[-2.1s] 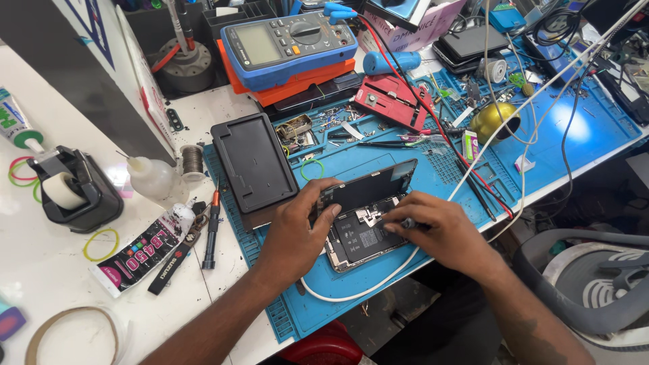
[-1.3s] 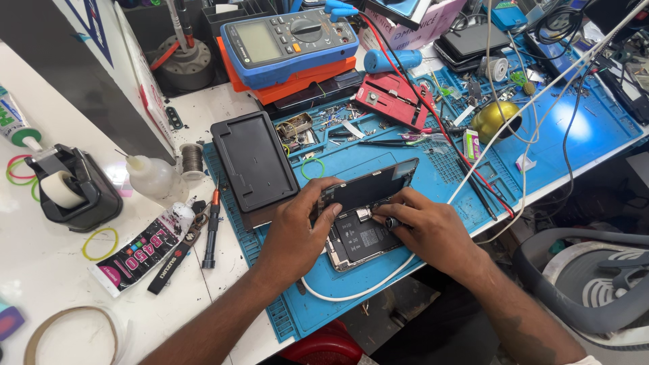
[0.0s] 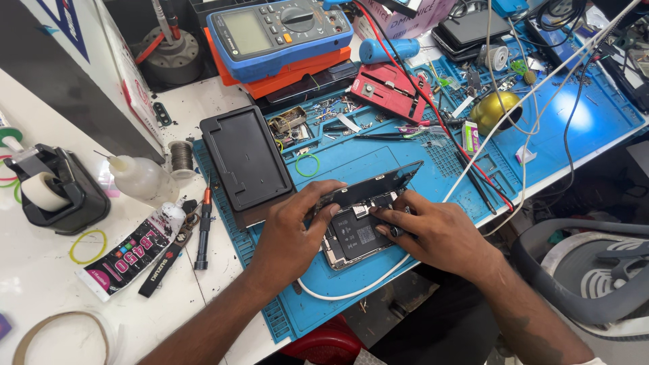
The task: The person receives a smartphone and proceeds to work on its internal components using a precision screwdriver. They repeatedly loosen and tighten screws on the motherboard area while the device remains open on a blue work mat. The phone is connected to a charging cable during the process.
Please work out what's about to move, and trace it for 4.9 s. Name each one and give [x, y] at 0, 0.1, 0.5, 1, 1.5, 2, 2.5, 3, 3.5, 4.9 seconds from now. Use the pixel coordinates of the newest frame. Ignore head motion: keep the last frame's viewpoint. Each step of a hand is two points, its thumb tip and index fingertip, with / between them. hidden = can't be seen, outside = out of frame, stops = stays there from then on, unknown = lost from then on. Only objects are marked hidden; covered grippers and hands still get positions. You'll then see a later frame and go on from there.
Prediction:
black precision screwdriver with green collar: [396, 230] [396, 230] [397, 230] [398, 229] [397, 226] [396, 225] [488, 196] [520, 184] [541, 181] [483, 163]
left hand: [338, 212]/[344, 188] [338, 211]/[345, 186] [339, 211]/[347, 188] [340, 210]/[347, 186] [340, 206]/[345, 182] [336, 204]/[342, 181] [336, 203]/[341, 181] [331, 205]/[334, 183] [324, 204]/[324, 182] [333, 205]/[334, 184]
right hand: [388, 238]/[373, 213] [388, 238]/[373, 213] [388, 238]/[374, 213] [390, 236]/[376, 210] [392, 234]/[376, 210] [391, 233]/[373, 205] [457, 204]/[462, 165] [515, 177]/[529, 172] [510, 193]/[585, 148] [456, 170]/[504, 143]

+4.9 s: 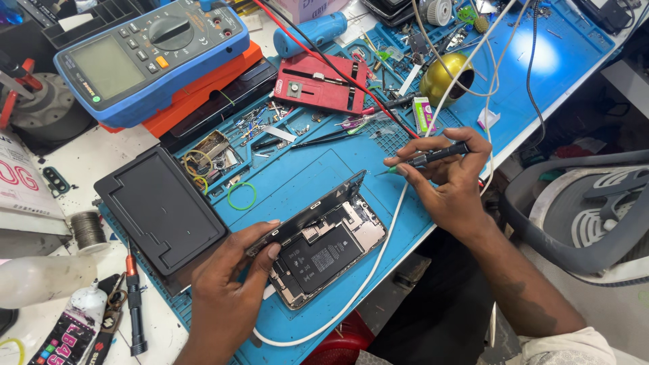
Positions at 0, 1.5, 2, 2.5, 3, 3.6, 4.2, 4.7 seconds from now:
black precision screwdriver with green collar: [428, 157] [401, 182] [381, 200] [378, 199] [379, 200] [383, 200] [378, 200] [377, 199]
right hand: [404, 168]/[443, 134] [378, 205]/[418, 140] [355, 222]/[394, 167] [354, 222]/[390, 168] [354, 222]/[391, 168] [360, 222]/[395, 170] [356, 221]/[388, 169] [355, 221]/[388, 169]

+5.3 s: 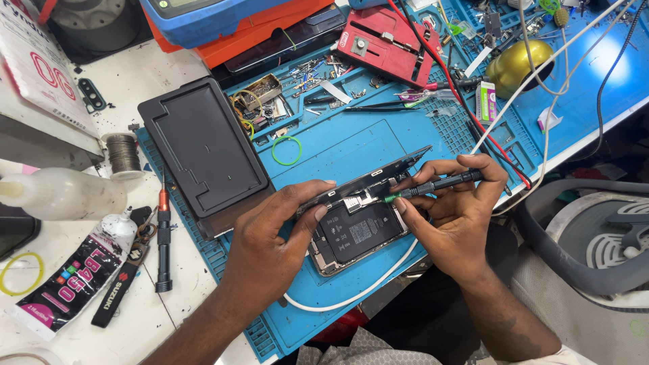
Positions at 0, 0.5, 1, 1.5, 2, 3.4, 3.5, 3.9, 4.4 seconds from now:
black precision screwdriver with green collar: [434, 186] [467, 189] [440, 187] [448, 189] [453, 188] [409, 184] [406, 184] stops
right hand: [401, 204]/[457, 158] [426, 196]/[508, 174] [399, 192]/[486, 172] [405, 191]/[493, 173] [411, 191]/[500, 174] [378, 195]/[446, 150] [374, 197]/[443, 151] [370, 198]/[438, 148] [371, 197]/[438, 147]

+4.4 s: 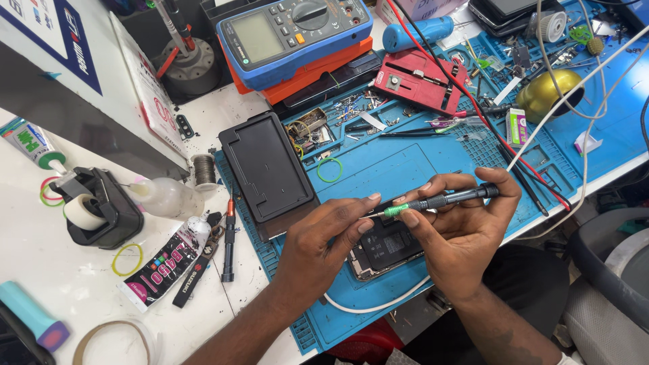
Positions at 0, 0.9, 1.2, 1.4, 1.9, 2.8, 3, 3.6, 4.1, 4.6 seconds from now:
opened smartphone: [393, 225] [392, 225] [399, 226] [406, 226] [411, 224] [408, 223] [407, 221] [405, 222] stops
black precision screwdriver with green collar: [439, 202] [441, 200] [477, 212] [496, 227] [488, 227] [479, 224] [480, 223] [473, 224] [439, 224] [436, 217]
right hand: [408, 212]/[474, 169] [410, 210]/[477, 166] [439, 221]/[526, 186] [456, 234]/[559, 199] [450, 231]/[550, 203] [442, 228]/[522, 194] [443, 229]/[522, 195] [439, 230]/[505, 199] [424, 236]/[442, 193] [415, 229]/[437, 194]

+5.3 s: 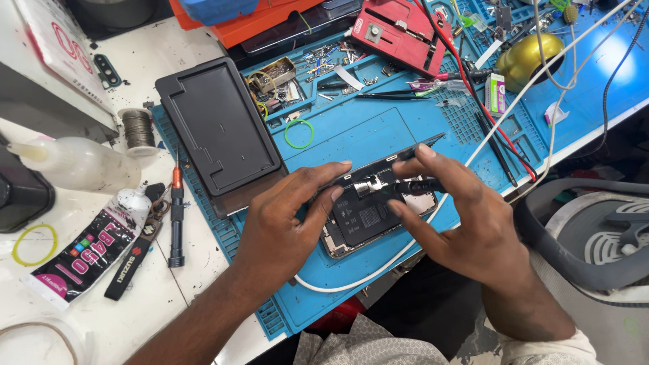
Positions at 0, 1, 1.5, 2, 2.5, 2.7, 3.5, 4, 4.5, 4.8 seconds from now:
black precision screwdriver with green collar: [416, 187] [426, 185] [557, 149] [534, 136] [472, 137] [455, 138] [574, 114] [520, 121] [511, 124] [513, 123]
left hand: [341, 195]/[348, 168] [341, 194]/[347, 165] [333, 195]/[338, 166] [313, 199]/[315, 172] [325, 194]/[328, 167] stops
right hand: [394, 201]/[425, 149] [400, 194]/[429, 137] [533, 154]/[648, 123] [512, 146]/[593, 100] [478, 154]/[482, 136] [462, 156]/[462, 135] [546, 122]/[567, 107] [485, 133]/[560, 85] [474, 134]/[542, 97] [475, 132]/[547, 93]

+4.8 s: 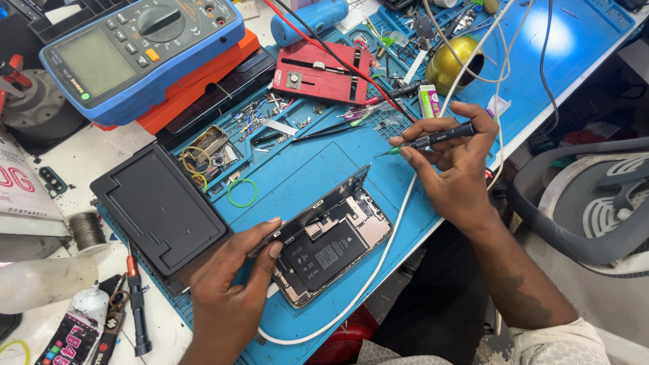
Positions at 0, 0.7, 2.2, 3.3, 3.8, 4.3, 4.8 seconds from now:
black precision screwdriver with green collar: [433, 139] [423, 174] [358, 202] [363, 201] stops
left hand: [276, 248]/[273, 223] [280, 243]/[276, 215] [303, 255]/[298, 243] stops
right hand: [407, 152]/[449, 108] [411, 192]/[444, 115] [340, 220]/[384, 149] [340, 221]/[387, 154] [342, 221]/[389, 154] stops

